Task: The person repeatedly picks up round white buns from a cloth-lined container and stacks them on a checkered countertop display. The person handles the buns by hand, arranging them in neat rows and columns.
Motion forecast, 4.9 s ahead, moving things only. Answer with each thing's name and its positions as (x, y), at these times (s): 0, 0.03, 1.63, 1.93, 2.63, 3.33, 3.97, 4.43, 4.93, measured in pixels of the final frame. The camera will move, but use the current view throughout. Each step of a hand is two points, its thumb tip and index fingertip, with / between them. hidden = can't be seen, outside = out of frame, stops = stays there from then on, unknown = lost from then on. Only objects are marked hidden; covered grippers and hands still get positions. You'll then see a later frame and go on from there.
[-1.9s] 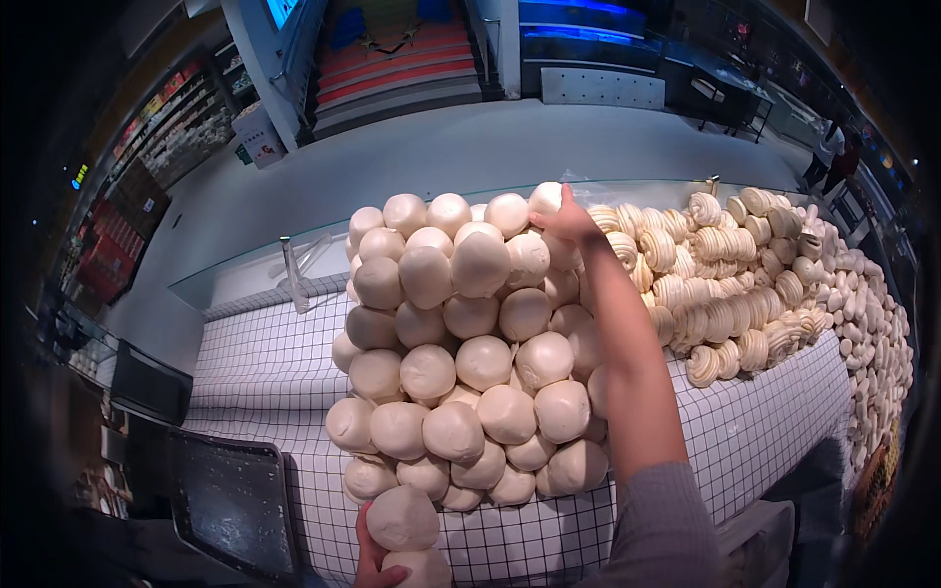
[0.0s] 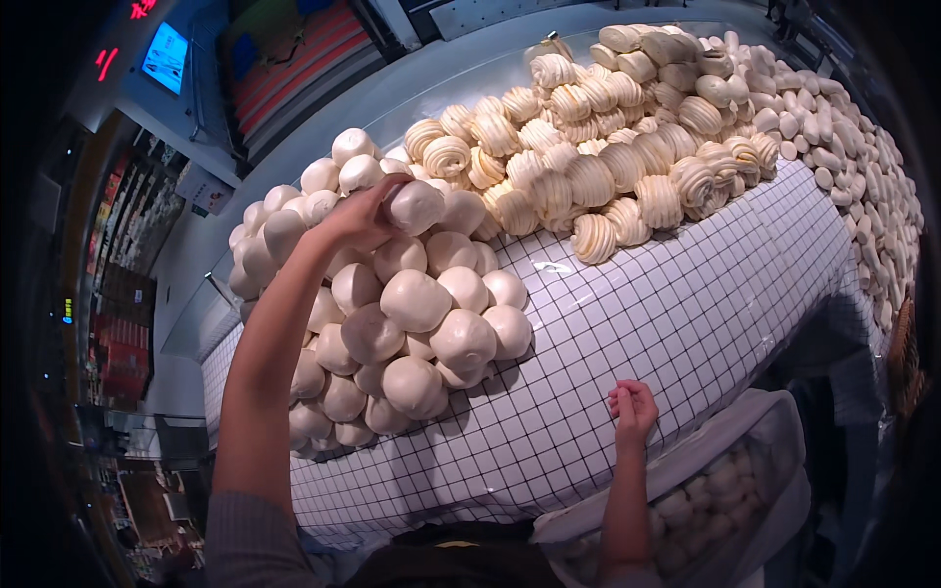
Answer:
pair of round white buns: (407, 206) (405, 204) (353, 167) (368, 141) (358, 167) (358, 167) (358, 167) (358, 167) hidden
round white bun: hidden hidden hidden hidden (481, 264) (427, 150) (405, 169) (405, 169) hidden
left hand: (399, 234)/(411, 179) (397, 232)/(406, 176) (392, 201)/(380, 161) (387, 163)/(369, 144) (345, 398)/(374, 342) (315, 449)/(323, 428) (300, 493)/(304, 470) (329, 528)/(334, 512) outside
right hand: (621, 388)/(618, 383) (620, 387)/(617, 383) (588, 362)/(588, 360) (586, 364)/(591, 360) (483, 293)/(503, 254) (426, 126)/(432, 121) (451, 167)/(455, 168) (642, 528)/(634, 521) (652, 559)/(675, 556)

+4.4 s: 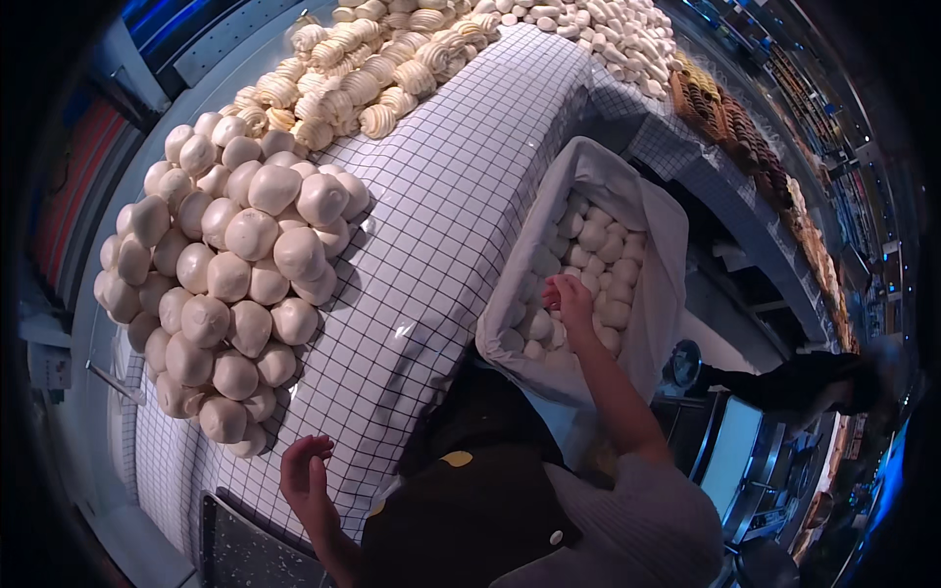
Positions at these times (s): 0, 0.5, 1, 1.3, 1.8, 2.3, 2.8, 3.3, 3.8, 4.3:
pair of round white buns: hidden (607, 319) (607, 319) (611, 307) (610, 317) (610, 311) (606, 310) (608, 310) (621, 310) (636, 322)
round white bun: hidden hidden hidden hidden (596, 378) (595, 388) (598, 386) (600, 385) (611, 377) (520, 390)
round white bun: hidden hidden hidden (604, 343) (601, 350) (594, 356) (599, 351) (601, 350) (621, 342) (519, 330)
left hand: (317, 456)/(310, 436) (500, 406)/(501, 386) (587, 369)/(587, 363) (593, 351)/(582, 341) (615, 364)/(582, 349) (611, 370)/(580, 357) (616, 354)/(589, 358) (617, 363)/(586, 349) (627, 346)/(607, 337) (506, 344)/(508, 320)
right hand: (557, 276)/(547, 280) (600, 335)/(616, 323) (588, 321)/(612, 308) (608, 302)/(626, 293) (614, 293)/(622, 295) (593, 320)/(619, 313) (593, 308)/(624, 297) (598, 305)/(627, 292) (628, 296)/(633, 294) (661, 314)/(631, 300)

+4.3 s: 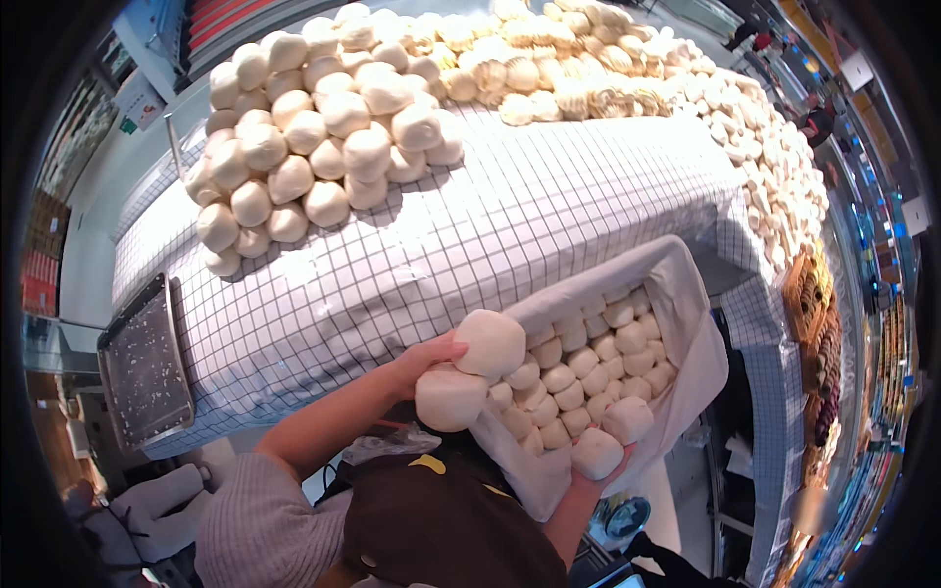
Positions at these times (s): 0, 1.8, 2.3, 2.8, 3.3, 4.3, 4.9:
round white bun: (450, 398) (254, 304) (268, 291) (256, 271) (203, 152) (263, 99) (262, 86)
round white bun: (490, 344) (320, 277) (318, 279) (364, 51) (402, 57) (412, 65) (416, 63)
left hand: (467, 344)/(492, 335) (283, 336)/(256, 293) (291, 323)/(267, 290) (283, 310)/(255, 284) (227, 204)/(203, 163) (263, 136)/(261, 99) (264, 118)/(248, 71)
right hand: (639, 445)/(622, 413) (336, 312)/(336, 253) (332, 305)/(332, 261) (368, 78)/(399, 49) (393, 66)/(416, 46) (399, 73)/(421, 50) (516, 136)/(527, 128)

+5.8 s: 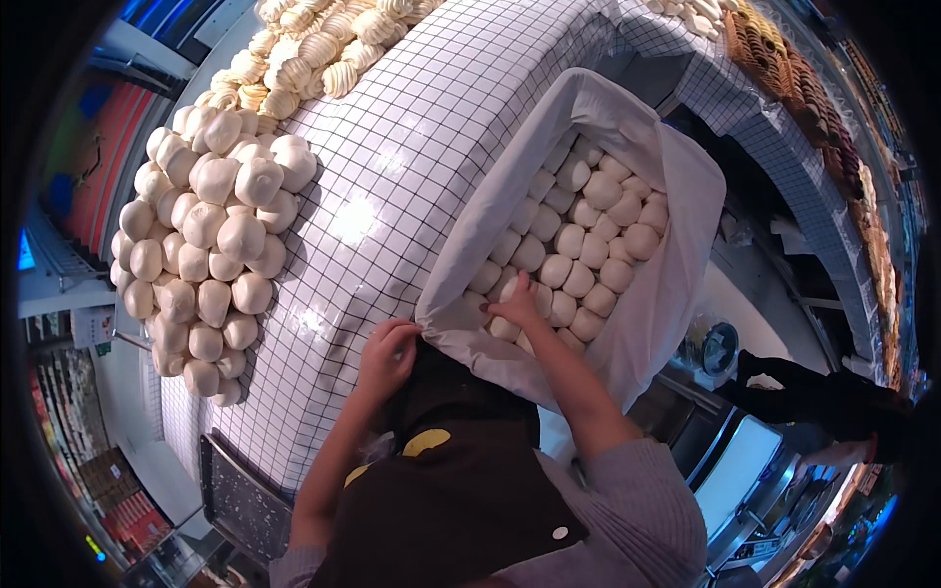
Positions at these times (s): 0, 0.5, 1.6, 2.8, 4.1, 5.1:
round white bun: (513, 291) (519, 291) (515, 284) (164, 210) (174, 161) (174, 161)
left hand: (412, 342)/(417, 331) (515, 328)/(511, 323) (517, 319)/(499, 281) (323, 383)/(319, 367) (354, 370)/(357, 358) (494, 295)/(470, 284)
right hand: (484, 306)/(522, 271) (522, 271)/(513, 285) (504, 282)/(503, 283) (177, 223)/(136, 214) (536, 223)/(556, 206) (513, 186)/(525, 162)

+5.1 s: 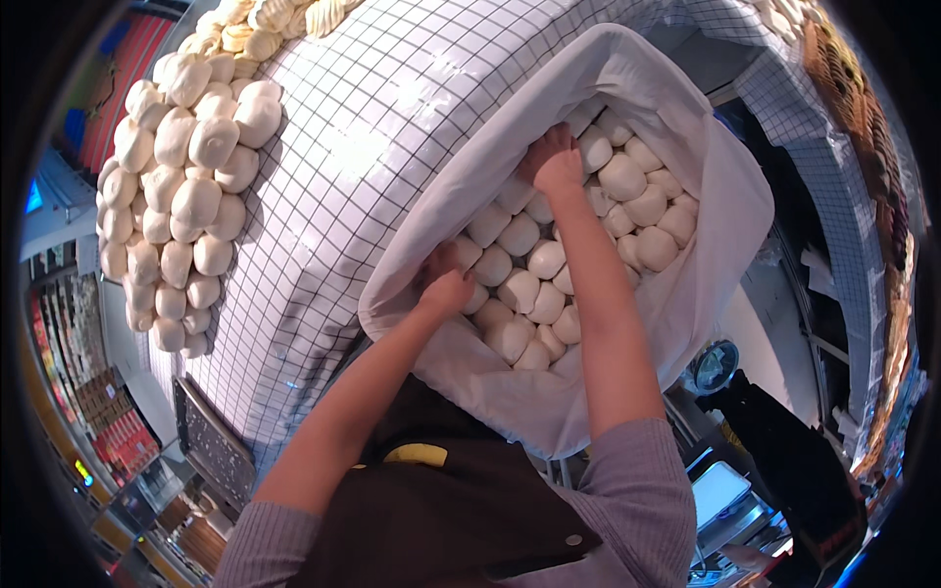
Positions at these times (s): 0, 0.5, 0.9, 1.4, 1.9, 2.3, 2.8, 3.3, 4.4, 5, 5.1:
row of three white buns: (487, 222) (488, 222) (493, 228) (496, 239) (500, 243) (515, 253) (521, 263) (558, 274) (551, 256) (143, 217) (123, 210)
left hand: (474, 275)/(451, 256) (447, 253)/(434, 248) (467, 263)/(438, 254) (488, 305)/(446, 256) (488, 327)/(462, 263) (486, 326)/(493, 282) (490, 318)/(499, 277) (502, 319)/(524, 277) (480, 295)/(494, 250) (141, 304)/(111, 270) (120, 290)/(95, 257)
right hand: (518, 153)/(539, 125) (528, 149)/(545, 128) (511, 173)/(528, 144) (506, 196)/(518, 154) (517, 221)/(533, 188) (535, 226)/(548, 194) (546, 245)/(559, 225) (596, 272)/(613, 267) (602, 271)/(621, 221) (175, 208)/(155, 152) (150, 203)/(139, 149)

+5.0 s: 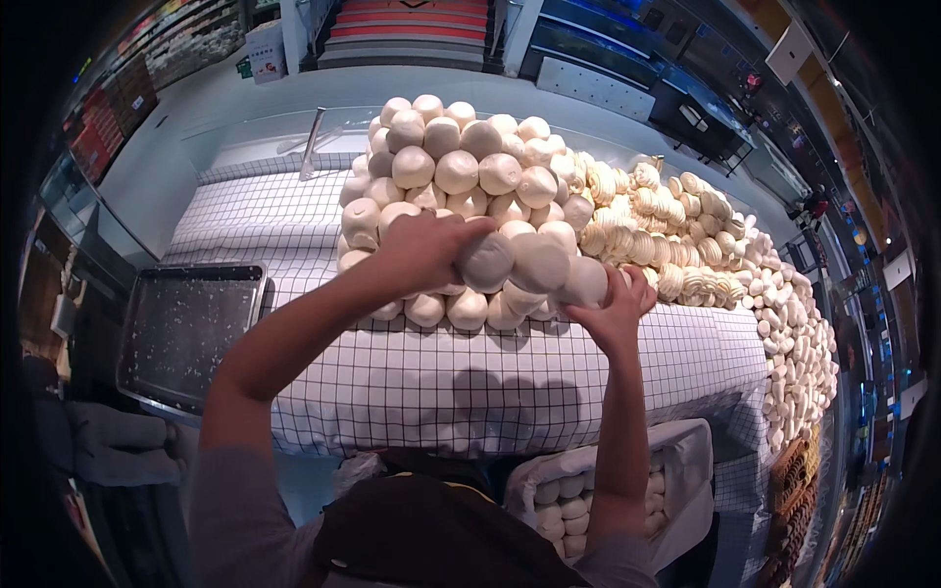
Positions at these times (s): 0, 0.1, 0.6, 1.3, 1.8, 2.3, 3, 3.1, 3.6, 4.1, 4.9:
row of three white buns: (538, 263) (510, 209) (483, 203) (522, 206) stops
round white bun: hidden hidden hidden (525, 526) (529, 534) (584, 543) (489, 440) (449, 411) (366, 354) (356, 333) (361, 334)
round white bun: hidden hidden hidden hidden hidden (546, 540) (531, 547) (536, 557) (532, 415) (399, 333) (394, 331)
left hand: (465, 285)/(491, 235) (436, 225)/(463, 176) (436, 211)/(448, 152) (479, 405)/(491, 400) (540, 509)/(543, 508) (551, 511)/(552, 504) (482, 429)/(480, 409) (439, 399)/(435, 384) (370, 362)/(351, 333) (367, 356)/(343, 322) (402, 397)/(399, 372)
right hand: (566, 310)/(599, 273) (536, 257)/(567, 221) (516, 229)/(551, 180) (511, 528)/(529, 521) (511, 529)/(520, 535) (573, 550)/(566, 545) (520, 548)/(529, 546) (540, 547)/(539, 547) (520, 424)/(547, 402) (400, 373)/(389, 347) (605, 487)/(627, 482)

